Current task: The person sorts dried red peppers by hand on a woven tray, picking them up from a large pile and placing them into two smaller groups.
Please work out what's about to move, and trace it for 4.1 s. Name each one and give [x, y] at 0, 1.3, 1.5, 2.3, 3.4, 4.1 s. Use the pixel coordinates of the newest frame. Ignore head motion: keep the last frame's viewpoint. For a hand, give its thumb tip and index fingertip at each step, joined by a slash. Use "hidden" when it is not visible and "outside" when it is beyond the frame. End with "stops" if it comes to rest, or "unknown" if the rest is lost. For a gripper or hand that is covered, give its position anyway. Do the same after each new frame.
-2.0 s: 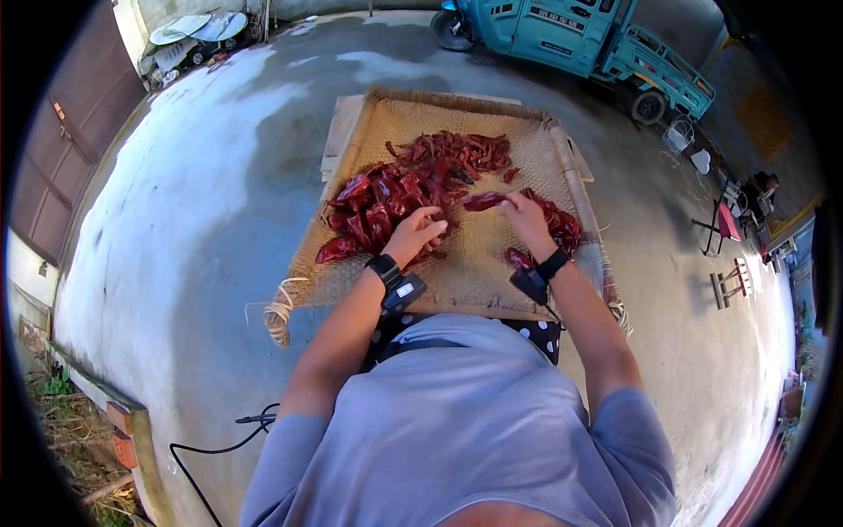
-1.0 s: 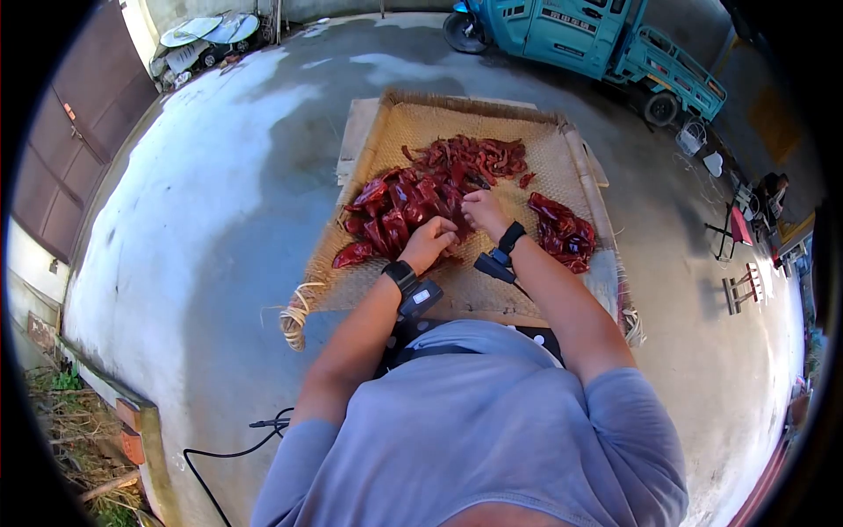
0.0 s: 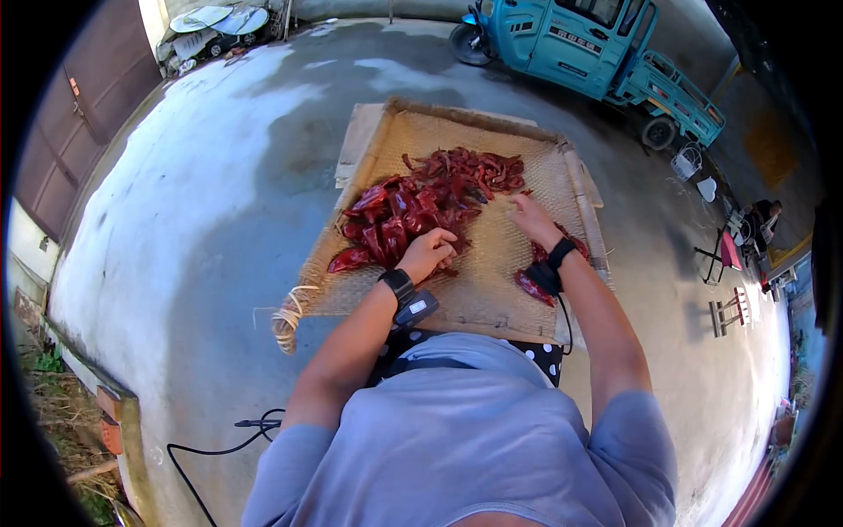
broad glossy red pepper: hidden [448, 193] [438, 229] [440, 221] stops
glossy dark red pepper: hidden hidden hidden [491, 234] [548, 219] [551, 223]
left hand: [451, 249]/[456, 241] [446, 247]/[450, 236] [449, 239]/[445, 224] [450, 233]/[451, 231] stops
right hand: [509, 214]/[511, 200] [457, 213]/[460, 200] [448, 240]/[452, 225] [488, 248]/[492, 232] [546, 227]/[554, 216] [550, 228]/[560, 222]

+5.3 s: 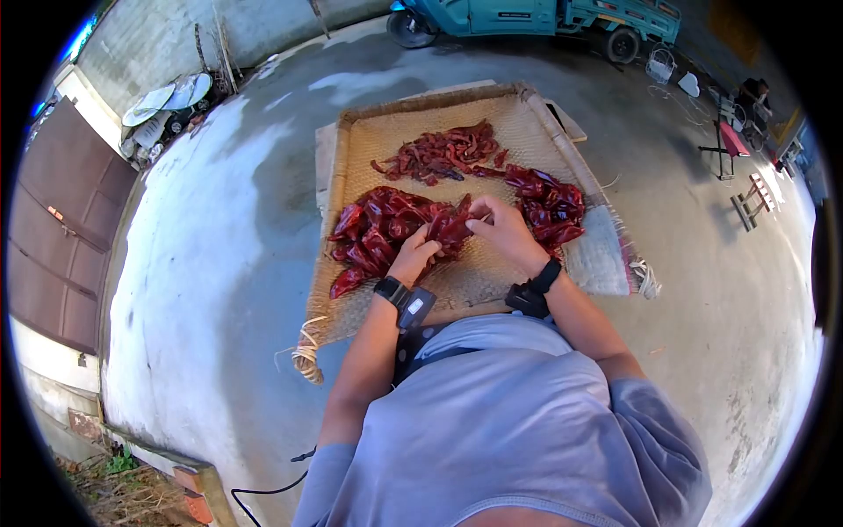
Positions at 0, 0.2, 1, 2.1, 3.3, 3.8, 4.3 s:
broad glossy red pepper: [440, 224] [437, 220] [456, 222] [487, 182] hidden hidden hidden
tapered red dried pepper: [458, 223] [498, 187] hidden hidden hidden hidden hidden
flat red dried pepper: [464, 209] [464, 209] [464, 209] [464, 209] [446, 211] [498, 201] [496, 198]
left hand: [439, 240]/[444, 227] [434, 235]/[438, 224] [442, 236]/[444, 232] [430, 230]/[436, 232] [430, 227]/[437, 228] stops
right hand: [470, 225]/[472, 214] [515, 190]/[524, 184] [478, 218]/[477, 213] [493, 188]/[499, 177] [456, 220]/[454, 221] [508, 177]/[513, 167] [463, 223]/[460, 216]

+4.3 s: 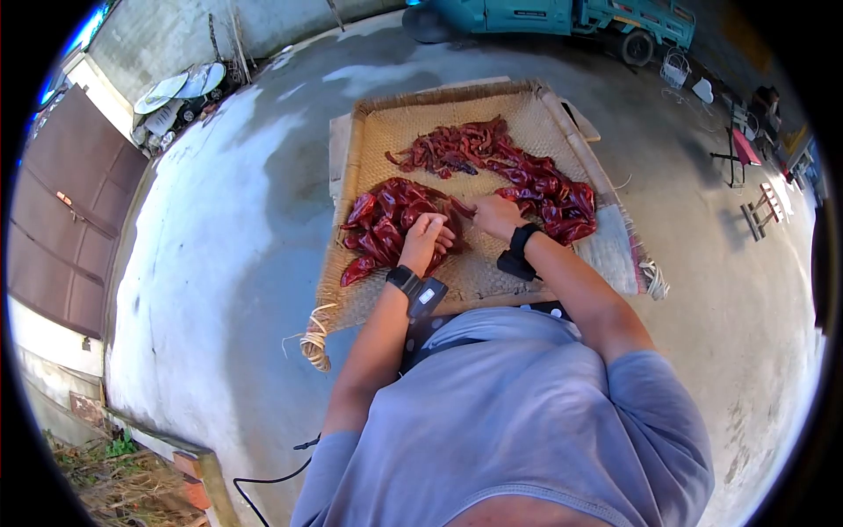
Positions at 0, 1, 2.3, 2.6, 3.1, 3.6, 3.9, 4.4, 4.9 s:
bright red dried pepper: hidden hidden [461, 218] [462, 218] [525, 184] hidden hidden hidden hidden
small thin dried pepper: hidden hidden hidden hidden hidden hidden [497, 223] [472, 178] hidden
left hand: [438, 217]/[445, 216] [426, 210]/[442, 226] [444, 220]/[446, 222] [442, 218]/[447, 220] [439, 215]/[448, 220] [438, 211]/[447, 218] [431, 206]/[440, 206] [441, 242]/[435, 226] [449, 216]/[438, 210]
right hand: [476, 216]/[472, 209] [452, 230]/[457, 215] [468, 221]/[469, 224] [470, 225]/[472, 227] [535, 191]/[538, 182] [463, 241]/[459, 236] [497, 218]/[492, 211] [494, 168]/[496, 160] [461, 234]/[454, 224]

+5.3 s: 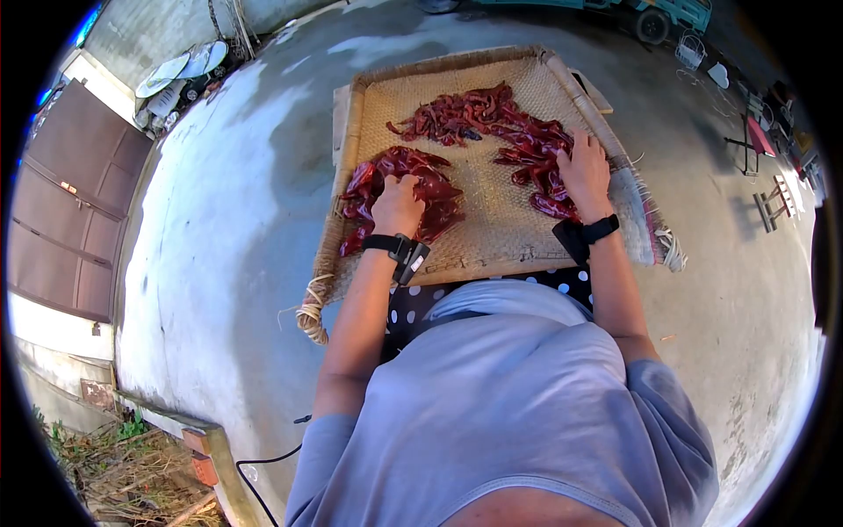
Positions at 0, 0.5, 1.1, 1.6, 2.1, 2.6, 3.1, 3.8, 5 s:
glossy red dried pepper: hidden [452, 191] [594, 175] [593, 163] hidden hidden hidden hidden hidden
left hand: [421, 204]/[413, 184] [443, 180]/[433, 174] [433, 237]/[422, 219] [434, 222]/[429, 213] [433, 208]/[431, 190] [433, 217]/[435, 204] [442, 182]/[431, 159] [465, 210]/[459, 192] [485, 197]/[481, 188]
right hand: [560, 150]/[567, 132] [465, 206]/[463, 179] [592, 189]/[590, 167] [595, 177]/[599, 157] [532, 182]/[529, 175] [532, 188]/[531, 177] [525, 178]/[519, 157] [499, 202]/[492, 175] [500, 197]/[494, 182]

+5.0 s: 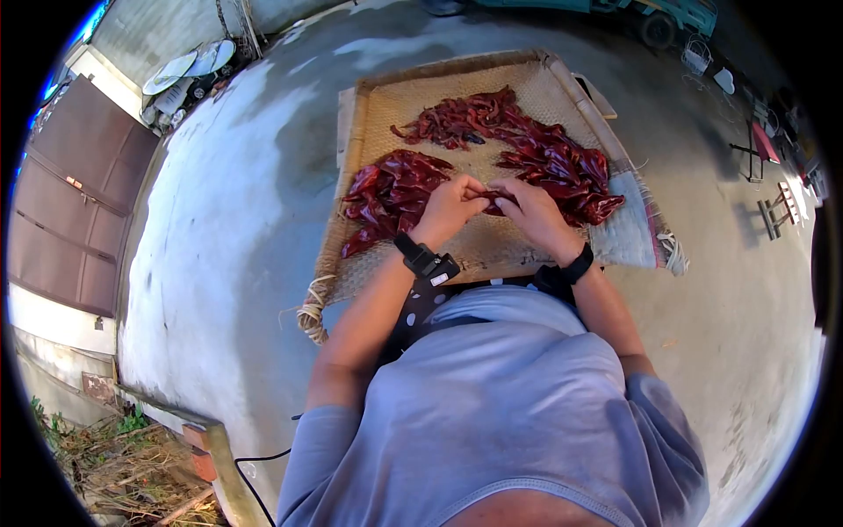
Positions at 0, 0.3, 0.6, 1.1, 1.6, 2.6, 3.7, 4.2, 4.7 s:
pointed dark red pepper: [493, 198] [537, 175] hidden hidden hidden hidden hidden hidden hidden
long red dried pepper: hidden hidden hidden [500, 184] [532, 209] hidden hidden hidden hidden
curved glossy red pepper: hidden hidden hidden hidden [448, 202] [503, 197] [524, 193] hidden hidden
long glossy red pepper: hidden hidden hidden hidden hidden hidden hidden [491, 192] [525, 175]
left hand: [486, 201]/[482, 192] [430, 171]/[430, 157] [418, 168]/[423, 155] [492, 191]/[491, 178] [439, 210]/[451, 191] [487, 213]/[487, 198] [422, 173]/[423, 161] [477, 190]/[473, 184] [417, 199]/[413, 191]
right hand: [500, 202]/[495, 187] [545, 179]/[539, 162] [568, 186]/[569, 163] [517, 192]/[514, 172] [540, 212]/[539, 200] [510, 201]/[509, 183] [530, 201]/[525, 184] [507, 202]/[507, 184] [535, 180]/[531, 169]

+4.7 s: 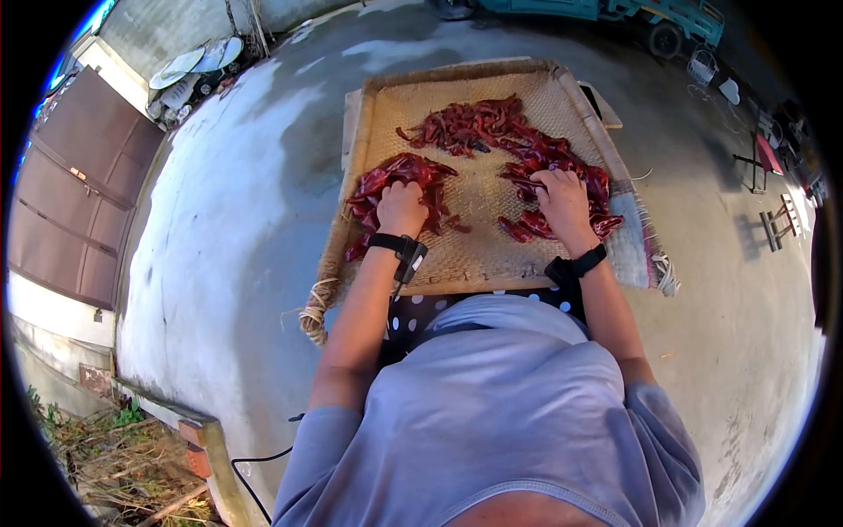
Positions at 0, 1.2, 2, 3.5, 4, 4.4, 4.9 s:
narrow dark red pepper: hidden hidden hidden [471, 208] [490, 196] [524, 209] hidden
left hand: [422, 206]/[418, 197] [437, 176]/[443, 164] [485, 198]/[491, 196] [473, 206]/[471, 199] [486, 196]/[485, 191] [520, 211]/[524, 202] [423, 188]/[417, 160]
right hand: [540, 190]/[536, 178] [539, 182]/[543, 165] [498, 177]/[497, 168] [545, 171]/[541, 158] [506, 201]/[502, 180] [579, 168]/[579, 153] [527, 176]/[522, 160]

